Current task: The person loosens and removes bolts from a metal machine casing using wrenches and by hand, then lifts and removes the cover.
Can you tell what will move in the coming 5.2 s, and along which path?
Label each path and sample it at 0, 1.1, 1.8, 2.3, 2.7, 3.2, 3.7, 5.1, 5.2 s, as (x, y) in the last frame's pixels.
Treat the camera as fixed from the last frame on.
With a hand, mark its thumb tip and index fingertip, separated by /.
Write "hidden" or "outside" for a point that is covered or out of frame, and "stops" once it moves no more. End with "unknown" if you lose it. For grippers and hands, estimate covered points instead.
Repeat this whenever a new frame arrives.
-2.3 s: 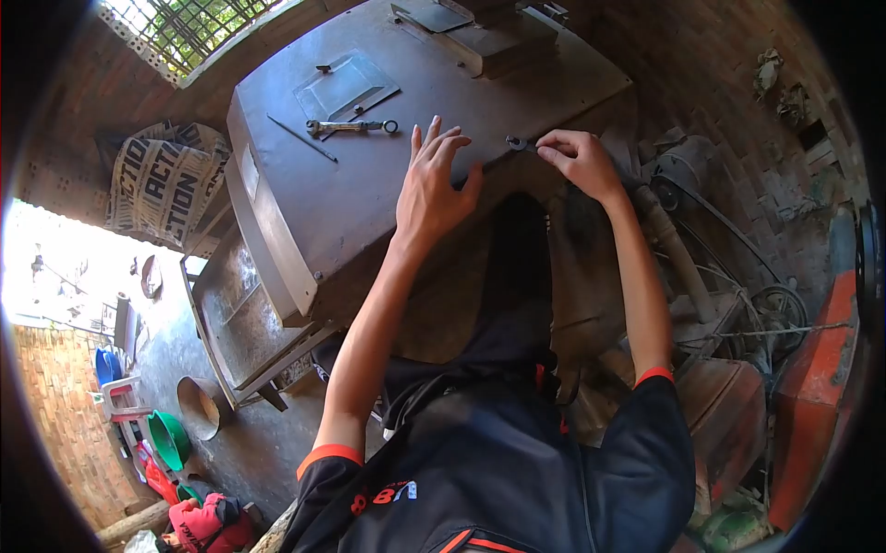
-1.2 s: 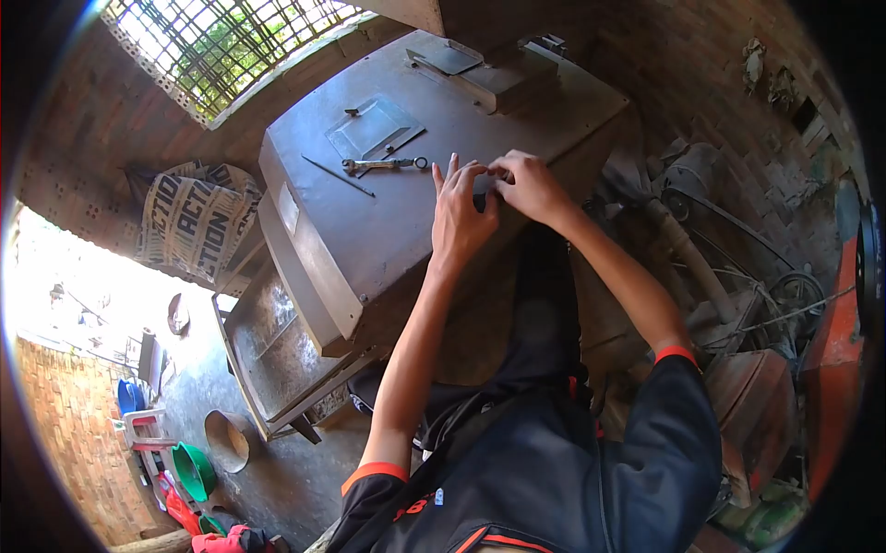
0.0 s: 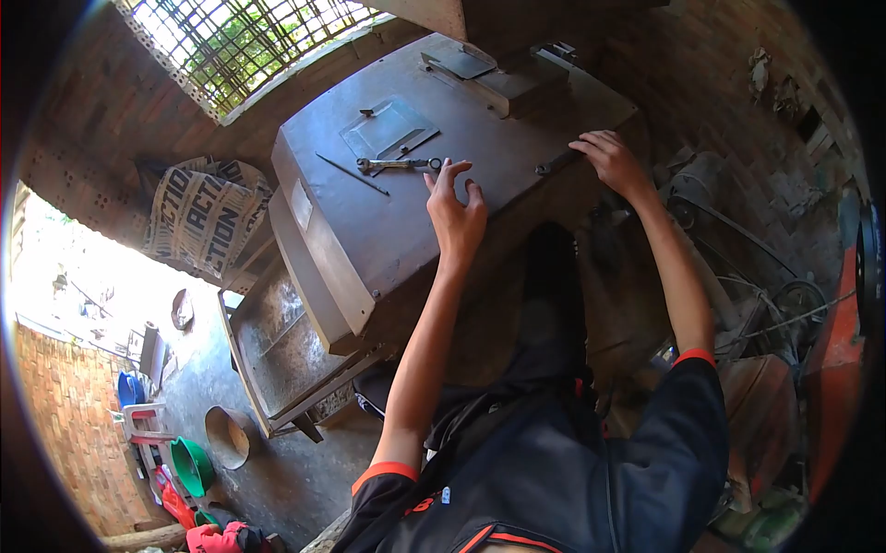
dark combination wrench: (565, 159) (497, 183) (555, 153) (563, 160) hidden hidden hidden hidden hidden
left hand: (468, 181)/(468, 165) (453, 176)/(451, 165) (453, 178)/(450, 165) (455, 179)/(452, 165) (454, 179)/(452, 166) (436, 219)/(443, 205) (360, 303)/(353, 288) (368, 300)/(350, 285) (370, 296)/(351, 282)
right hand: (592, 158)/(571, 142) (495, 181)/(490, 169) (569, 146)/(557, 130) (581, 158)/(573, 139) (593, 177)/(592, 169) (549, 196)/(556, 191) (485, 319)/(482, 316) (509, 312)/(495, 311) (514, 290)/(504, 282)

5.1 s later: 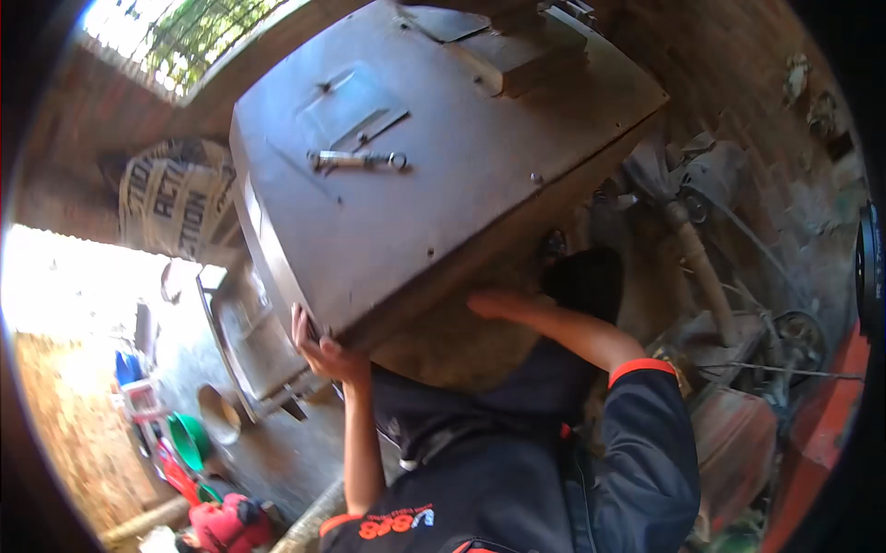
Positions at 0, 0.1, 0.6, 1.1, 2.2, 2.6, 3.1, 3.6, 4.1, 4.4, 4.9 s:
dark combination wrench: hidden hidden (585, 198) (568, 205) (481, 195) (533, 136) (574, 155) (571, 200) (490, 216) (481, 209) (469, 162)
right hand: (494, 301)/(479, 299) (499, 290)/(489, 280) (614, 205)/(602, 211) (590, 207)/(580, 208) (453, 219)/(446, 196) (504, 105)/(529, 100) (591, 128)/(611, 131) (598, 210)/(593, 199) (468, 218)/(469, 200) (461, 220)/(458, 195) (452, 170)/(457, 154)

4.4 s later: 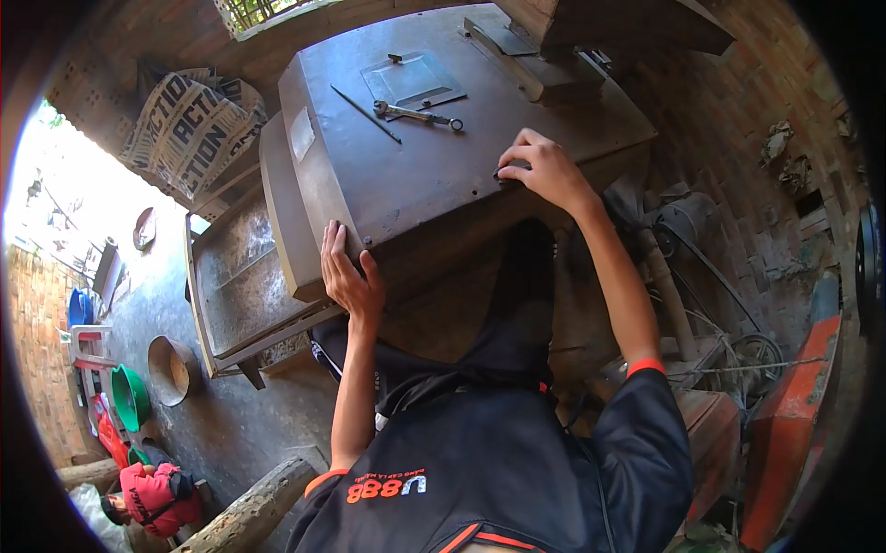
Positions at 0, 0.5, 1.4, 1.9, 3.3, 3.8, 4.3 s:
dark combination wrench: (521, 167) (513, 138) (573, 145) (560, 137) (590, 175) (555, 190) (534, 169)
left hand: (364, 247)/(341, 227) (520, 197)/(521, 182) (558, 176)/(562, 158) (558, 174)/(562, 162) (547, 184)/(563, 156) (540, 177)/(563, 154) (494, 168)/(509, 146)
right hand: (505, 172)/(505, 155) (500, 140)/(504, 130) (577, 124)/(595, 132) (561, 125)/(572, 119) (601, 183)/(618, 185) (544, 216)/(550, 201) (504, 180)/(517, 172)

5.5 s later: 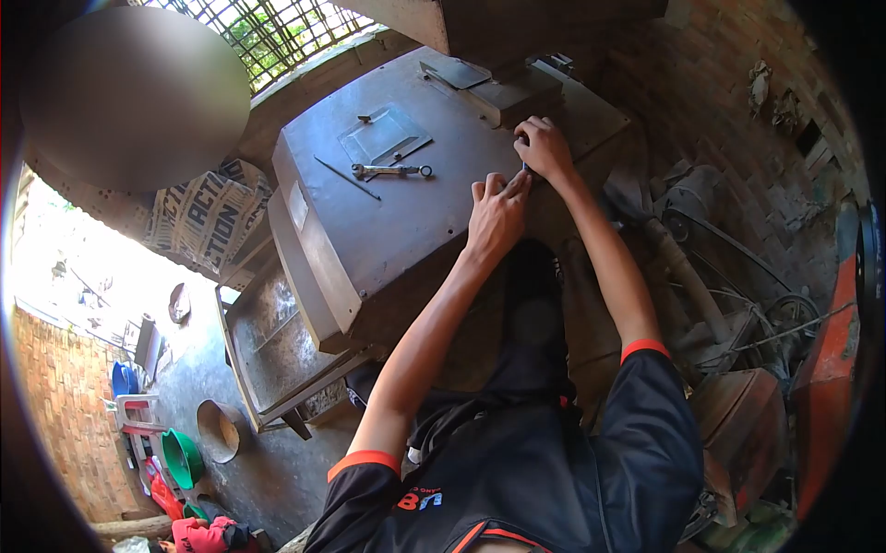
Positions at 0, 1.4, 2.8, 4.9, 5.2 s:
dark combination wrench: (525, 153) (533, 155) (475, 147) hidden (476, 156)
left hand: (522, 203)/(527, 177) (360, 273)/(347, 270) (357, 296)/(356, 293) unknown
right hand: (521, 137)/(523, 134) (544, 138)/(529, 133) (489, 150)/(495, 145) unknown

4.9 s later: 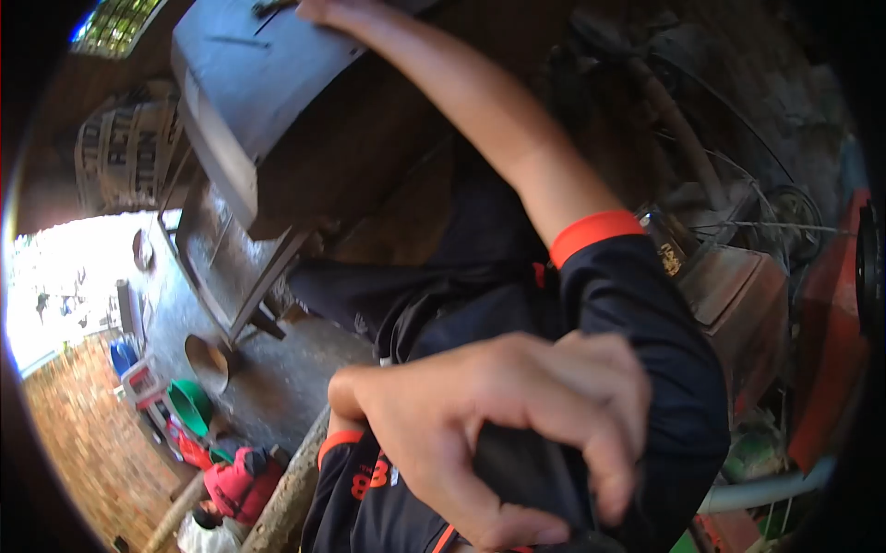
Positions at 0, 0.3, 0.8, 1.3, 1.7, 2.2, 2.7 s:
silver ratchet wrench: (281, 6) outside outside outside (253, 3) hidden hidden

